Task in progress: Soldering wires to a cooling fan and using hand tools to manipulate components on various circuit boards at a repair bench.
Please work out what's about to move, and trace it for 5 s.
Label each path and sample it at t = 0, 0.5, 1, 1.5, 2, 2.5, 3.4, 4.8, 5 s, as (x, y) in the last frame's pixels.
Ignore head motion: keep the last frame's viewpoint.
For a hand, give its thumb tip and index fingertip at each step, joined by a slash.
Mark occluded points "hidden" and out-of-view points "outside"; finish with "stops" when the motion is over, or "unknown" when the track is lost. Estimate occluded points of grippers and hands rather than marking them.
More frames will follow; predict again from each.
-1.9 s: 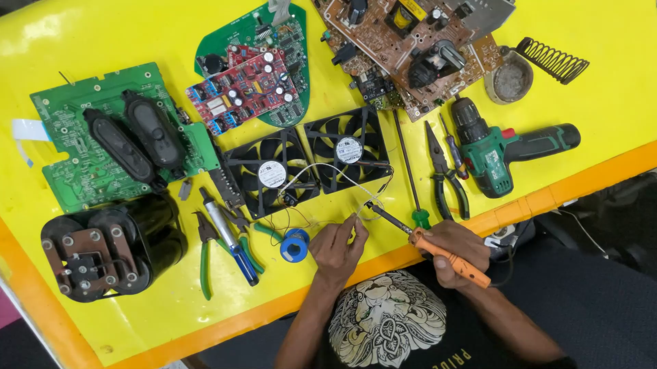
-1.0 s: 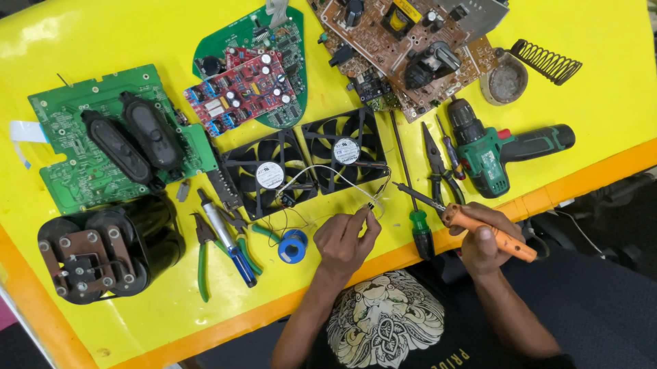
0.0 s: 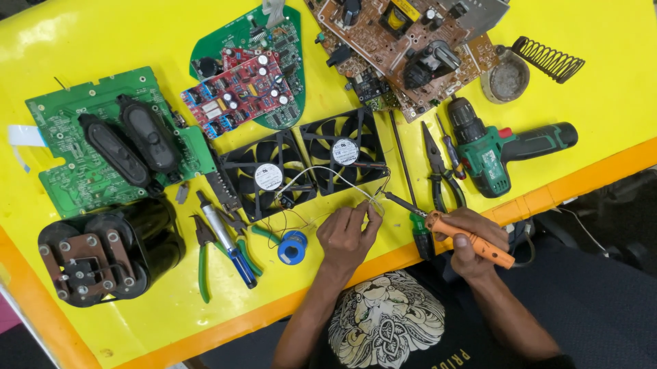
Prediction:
orange soldering iron: (455, 233) (453, 233) (453, 233) (453, 233) (451, 233) (453, 235) (450, 236) (622, 200) outside
left hand: (365, 204)/(366, 205) (365, 204)/(365, 205) (364, 204)/(365, 205) (364, 204)/(365, 205) (364, 203)/(365, 205) (366, 204)/(367, 206) (363, 206)/(363, 208) (319, 249)/(317, 245) (313, 245)/(310, 242)
right hand: (459, 229)/(445, 212) (459, 230)/(443, 210) (458, 229)/(443, 209) (459, 229)/(444, 210) (455, 228)/(441, 209) (454, 229)/(440, 209) (452, 229)/(439, 211) (603, 186)/(597, 173) outside

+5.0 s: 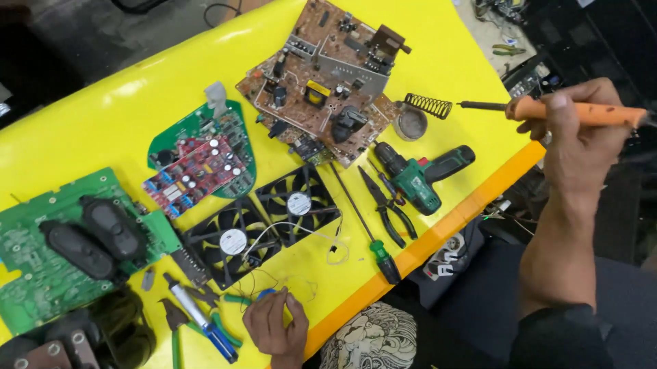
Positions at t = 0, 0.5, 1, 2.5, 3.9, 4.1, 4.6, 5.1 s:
orange soldering iron: (560, 112) (504, 134) (465, 128) hidden (463, 126) stops
blue solder spool: (266, 294) (267, 299) (269, 304) outside outside stops
black cooling fan: (233, 241) (233, 241) (233, 241) (233, 241) (236, 242) (238, 244) (250, 246) (210, 241)
black cooling fan: (299, 203) (299, 203) (299, 203) (299, 203) (298, 207) (299, 209) (309, 208) (294, 175)
left hand: (288, 295)/(285, 293) (285, 289)/(281, 288) (293, 286)/(271, 281) outside (220, 262)/(195, 255) (216, 270)/(198, 254) (223, 275)/(208, 257) (175, 271)/(150, 255)
right hand: (556, 97)/(557, 101) (514, 123)/(506, 126) (464, 121)/(460, 119) (383, 217)/(379, 201) (322, 207)/(325, 190) (325, 211)/(325, 192) (335, 200)/(329, 177) (323, 168)/(315, 142)

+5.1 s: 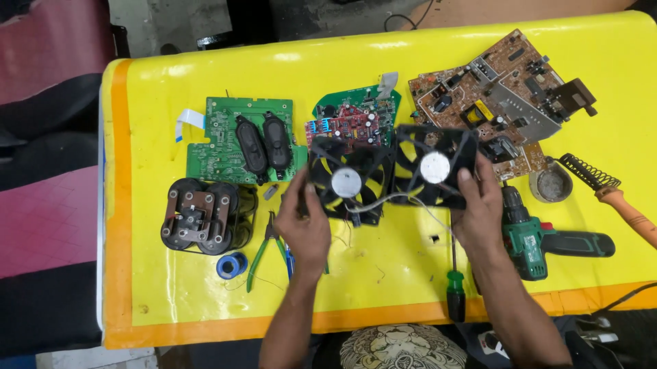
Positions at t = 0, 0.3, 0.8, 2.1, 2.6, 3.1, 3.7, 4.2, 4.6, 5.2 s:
black cooling fan: (346, 182) (288, 59) (294, 56) (295, 89) stops
black cooling fan: (434, 167) (377, 39) (364, 20) (293, 56) stops
red circuit board with blue terminals: (343, 130) (343, 130) (343, 130) (343, 130) (342, 146) (384, 141) (386, 148) (363, 142) stops
white fan cable: (408, 197) (408, 197) (408, 197) (408, 197) (408, 197) (325, 91) (312, 51) (321, 41) (318, 41) (299, 42)
left hand: (312, 189)/(305, 169) (252, 71)/(245, 50) (268, 66)/(266, 53) (308, 175)/(304, 168) (320, 172)/(313, 163) (311, 152)/(309, 153) (253, 30)/(255, 30) (312, 95)/(319, 82) (316, 108)/(323, 104) (283, 40)/(283, 32)
right hand: (462, 173)/(466, 150) (405, 44)/(417, 20) (388, 21)/(397, 12) (319, 56)/(327, 36) (354, 155)/(357, 130) (392, 135)/(396, 129) (392, 145)/(392, 124) (375, 138)/(375, 123) (373, 139)/(373, 122) (379, 142)/(379, 128)

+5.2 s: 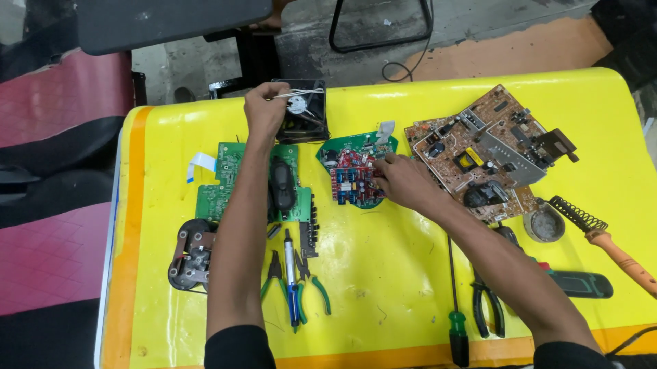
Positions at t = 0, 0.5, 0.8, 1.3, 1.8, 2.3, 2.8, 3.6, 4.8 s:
red circuit board with blue terminals: (361, 184) (358, 177) (358, 175) (364, 174) (364, 174) (364, 174) (364, 174) (364, 174) (377, 251)
white fan cable: (303, 92) (322, 115) (322, 114) (313, 115) (298, 68) (329, 131) stops
left hand: (288, 91)/(288, 84) (291, 152)/(287, 99) (308, 156)/(314, 136) (320, 196)/(316, 179) (338, 287)/(334, 275) (328, 284)/(324, 276) (351, 274)/(346, 263) (362, 275)/(358, 263) (358, 278)/(330, 253)
right hand: (376, 180)/(376, 168) (373, 169)/(374, 158) (367, 171)/(366, 149) (320, 127)/(316, 118) (314, 94)/(308, 70) (310, 189)/(299, 178) (422, 223)/(423, 209) (467, 206)/(499, 171) (394, 267)/(386, 229)

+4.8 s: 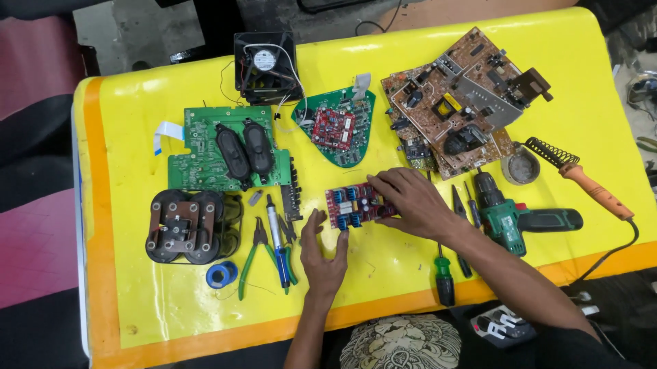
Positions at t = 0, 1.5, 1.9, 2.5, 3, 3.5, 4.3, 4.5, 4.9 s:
black and green long-nose pliers: (459, 210) (459, 210) (459, 210) (475, 192) (474, 190) (450, 202) (470, 169) (475, 158) (485, 177)
blue and silver desoldering pump: (277, 241) (277, 241) (277, 241) (277, 241) (277, 241) (277, 241) (278, 235) (276, 234) (258, 229)
left hand: (345, 232)/(314, 211) (334, 274)/(325, 264) (334, 274)/(326, 265) (323, 269)/(304, 256) (326, 255)/(297, 245) (327, 263)/(302, 247) (288, 265)/(277, 263) (281, 267)/(268, 264) (233, 260)/(235, 249)
right hand: (380, 219)/(369, 182) (443, 243)/(440, 224) (437, 263)/(449, 238) (457, 255)/(477, 227) (457, 263)/(483, 228) (471, 260)/(488, 227) (492, 216)/(526, 195) (483, 195)/(510, 179) (475, 181)/(472, 180)

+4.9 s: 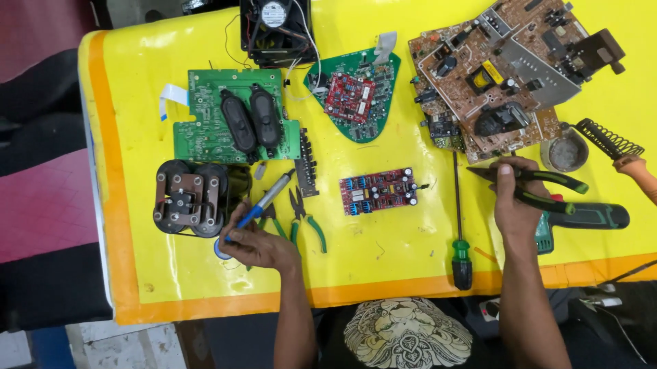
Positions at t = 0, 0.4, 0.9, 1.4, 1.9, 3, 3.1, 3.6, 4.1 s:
black and green long-nose pliers: (518, 181) (535, 201) (428, 195) (437, 207) (502, 225) (506, 248) (500, 239) (523, 240) (452, 190)
blue and silver desoldering pump: (261, 205) (275, 216) (314, 200) (313, 215) (324, 221) (327, 224) (326, 223) (329, 225) (331, 231)
long green-handled screwdriver: (459, 219) (459, 219) (459, 219) (459, 219) (473, 190) (496, 215) stops
left hand: (233, 237)/(236, 225) (215, 256)/(240, 243) (299, 204)/(311, 192) (323, 205)/(323, 197) (335, 216)/(333, 207) (337, 218)/(337, 210) (335, 218)/(335, 210) (339, 221)/(338, 213) (343, 226)/(342, 217)
right hand: (506, 167)/(502, 165) (528, 188)/(521, 188) (408, 191)/(405, 190) (426, 218)/(420, 210) (515, 238)/(481, 225) (501, 267)/(522, 253) (495, 260)/(516, 246) (512, 235)/(515, 238) (462, 196)/(428, 180)

